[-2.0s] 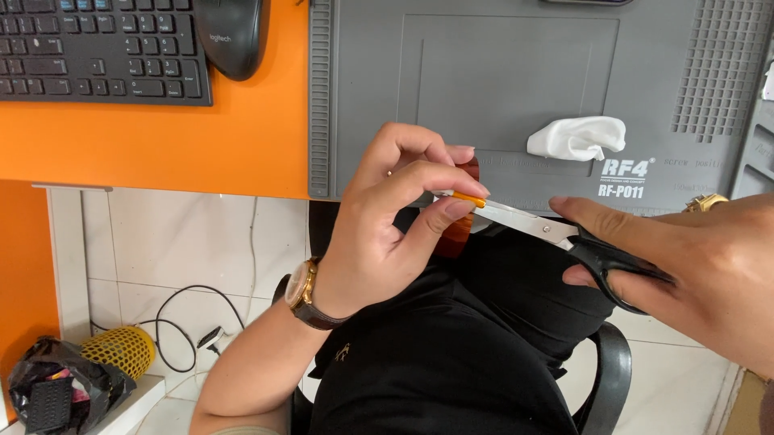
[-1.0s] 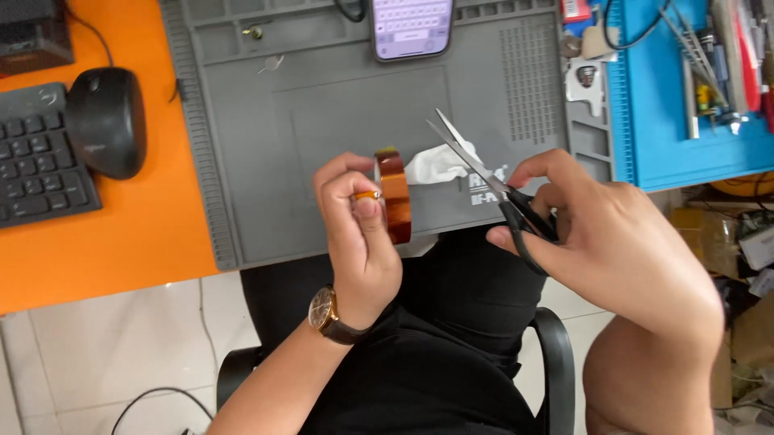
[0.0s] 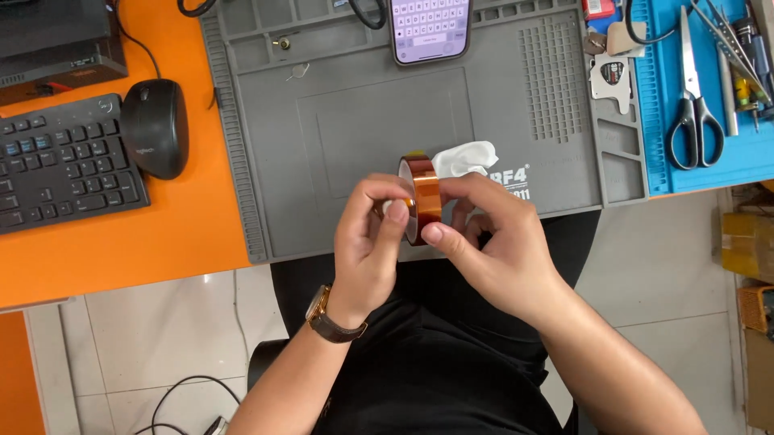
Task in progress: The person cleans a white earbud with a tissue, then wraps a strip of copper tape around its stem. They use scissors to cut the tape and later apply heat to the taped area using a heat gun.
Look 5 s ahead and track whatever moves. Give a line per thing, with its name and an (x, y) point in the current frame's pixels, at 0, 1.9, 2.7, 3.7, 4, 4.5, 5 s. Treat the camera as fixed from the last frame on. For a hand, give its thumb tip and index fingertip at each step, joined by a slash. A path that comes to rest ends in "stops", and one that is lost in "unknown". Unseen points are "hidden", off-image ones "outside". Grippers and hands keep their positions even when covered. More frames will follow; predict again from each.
white earbud with taped stem: (397, 205) (351, 272) (417, 294) (405, 298) (402, 308) (428, 325) (424, 300)
left hand: (398, 205)/(407, 202) (280, 281)/(277, 267) (358, 301)/(349, 285) (352, 293)/(354, 289) (345, 307)/(360, 298) (373, 327)/(374, 308) (376, 307)/(372, 282)
right hand: (427, 229)/(426, 198) (434, 279)/(422, 213) (394, 314)/(404, 286) (382, 301)/(371, 316) (378, 331)/(376, 289) (404, 339)/(410, 309) (399, 293)/(420, 289)

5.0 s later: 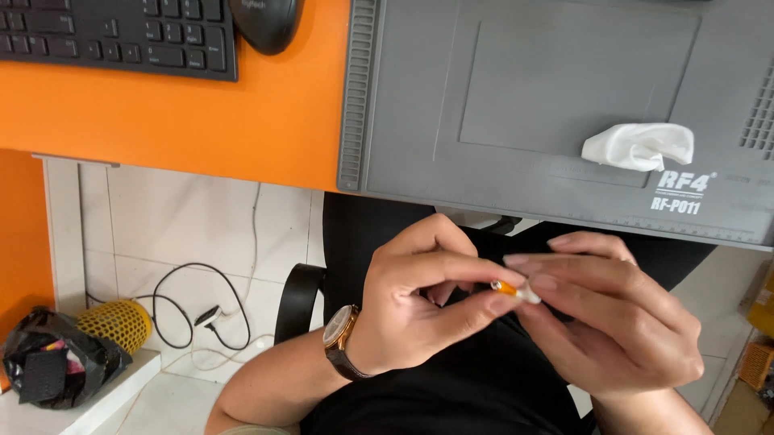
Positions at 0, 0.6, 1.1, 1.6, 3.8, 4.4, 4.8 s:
white earbud with taped stem: (515, 291) (679, 131) stops
black heat gun with metal nozzle: hidden hidden hidden outside (392, 96) stops
left hand: (511, 305)/(514, 273) (449, 168)/(440, 93) unknown
right hand: (518, 287)/(552, 292) (740, 133)/outside (758, 137)/outside (729, 144)/(755, 122) unknown

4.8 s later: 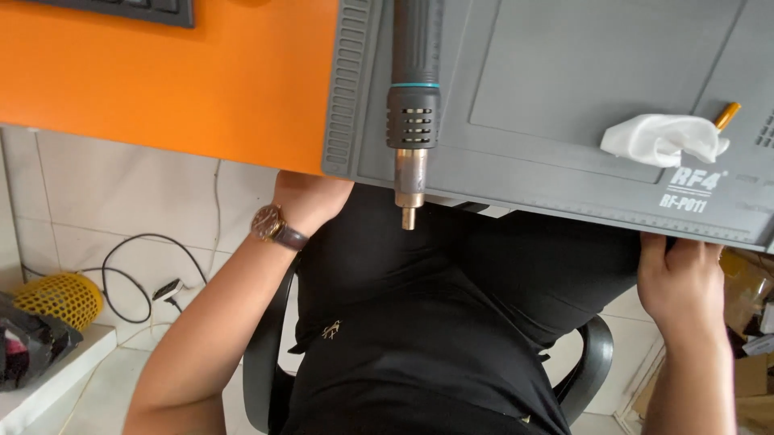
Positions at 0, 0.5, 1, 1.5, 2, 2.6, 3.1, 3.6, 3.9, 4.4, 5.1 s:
white earbud with taped stem: (721, 127) (721, 127) (578, 201) (417, 284) (409, 292) (426, 300) (420, 274) (406, 268) (411, 280) (418, 260) (414, 268)
left hand: (349, 177)/(334, 135) (457, 360)/(475, 328) (413, 288)/(419, 285) (420, 108)/outside unknown
right hand: (653, 226)/(680, 207) (711, 176)/(726, 124) (682, 266)/(664, 287) (425, 306)/(421, 283) (414, 318)/(410, 294) (433, 321)/(429, 299) (427, 293)/(427, 273) (409, 284)/(414, 265) (404, 302)/(418, 273) (406, 277)/(416, 260) (405, 287)/(415, 266)

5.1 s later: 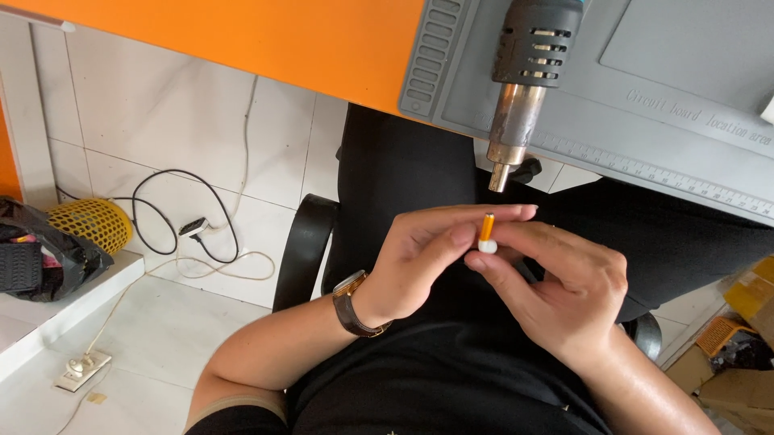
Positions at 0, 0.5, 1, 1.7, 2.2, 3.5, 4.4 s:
white earbud with taped stem: (487, 234) (527, 333) (535, 338) (531, 323) (492, 265) (485, 221) (526, 346)
left hand: (471, 229)/(515, 211) (531, 344)/(566, 339) (542, 352)/(575, 357) (539, 332)/(567, 347) (474, 257)/(527, 236) (471, 234)/(511, 209) (539, 354)/(561, 346)
right hand: (471, 255)/(487, 233) (504, 350)/(533, 328) (505, 354)/(537, 337) (503, 336)/(537, 330) (475, 281)/(495, 266) (471, 238)/(487, 225) (501, 351)/(524, 333)

